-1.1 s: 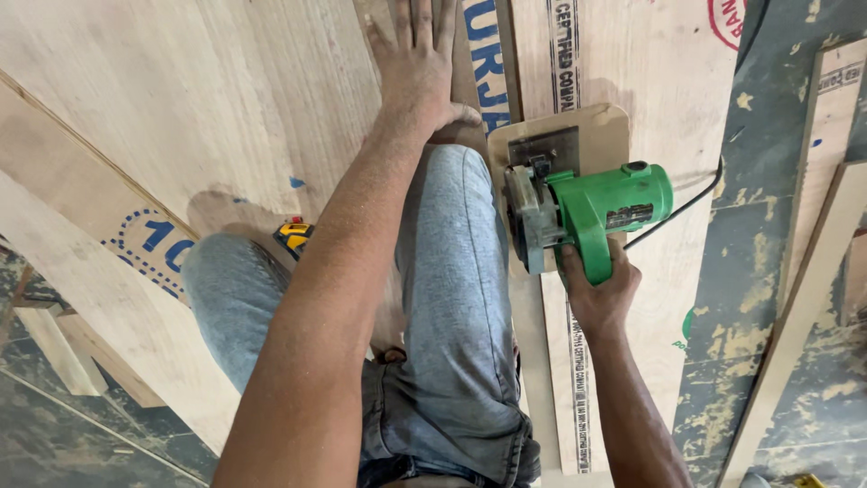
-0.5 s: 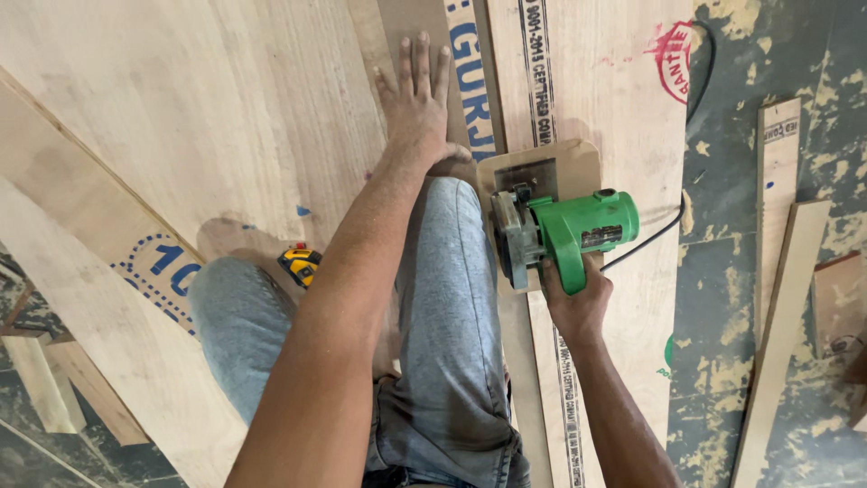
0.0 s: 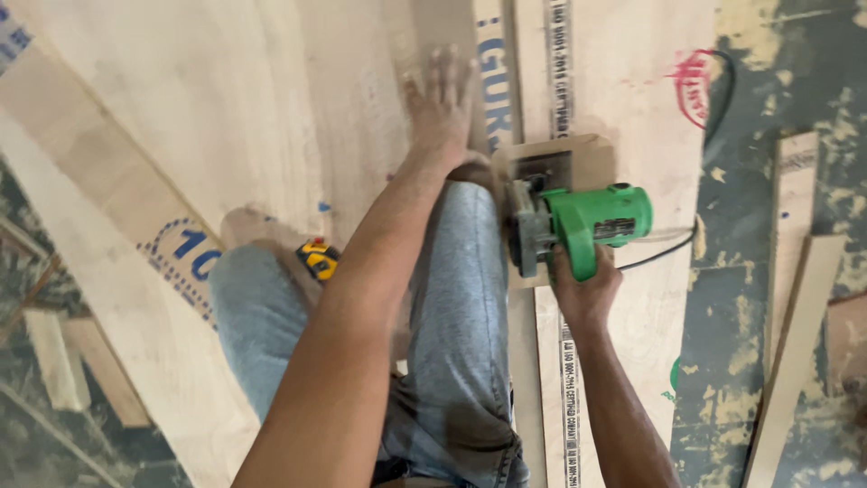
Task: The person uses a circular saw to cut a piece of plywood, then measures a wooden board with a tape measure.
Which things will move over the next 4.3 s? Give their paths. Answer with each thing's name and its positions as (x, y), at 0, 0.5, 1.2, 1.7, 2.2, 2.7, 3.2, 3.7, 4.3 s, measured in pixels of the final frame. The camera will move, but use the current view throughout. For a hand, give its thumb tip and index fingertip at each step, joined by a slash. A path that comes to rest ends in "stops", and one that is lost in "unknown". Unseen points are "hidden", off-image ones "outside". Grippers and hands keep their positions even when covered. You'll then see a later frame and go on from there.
green circular saw: (569, 218) (566, 185) (565, 139) (565, 103) (564, 47) (565, 1) (566, 4) outside outside
left hand: (485, 171)/(467, 60) (481, 168)/(470, 62) (483, 173)/(473, 59) (481, 172)/(471, 61) (485, 172)/(472, 58) (485, 166)/(471, 60) outside outside outside
right hand: (561, 249)/(575, 248) (558, 215)/(574, 216) (557, 160)/(569, 163) (553, 122)/(567, 135) (550, 65)/(567, 76) (550, 21)/(564, 36) (552, 30)/(565, 43) outside outside

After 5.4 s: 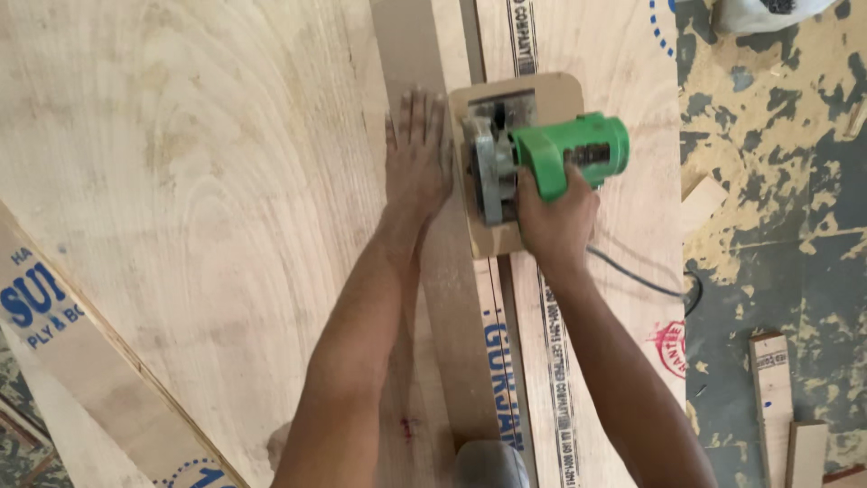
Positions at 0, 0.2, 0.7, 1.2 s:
green circular saw: (538, 155) (538, 147) (531, 118) (519, 34)
left hand: (448, 140)/(437, 96) (435, 72)/(425, 26) (425, 15)/outside (427, 17)/outside
right hand: (524, 174)/(541, 181) (524, 174)/(539, 184) (519, 149)/(531, 156) (508, 58)/(526, 68)

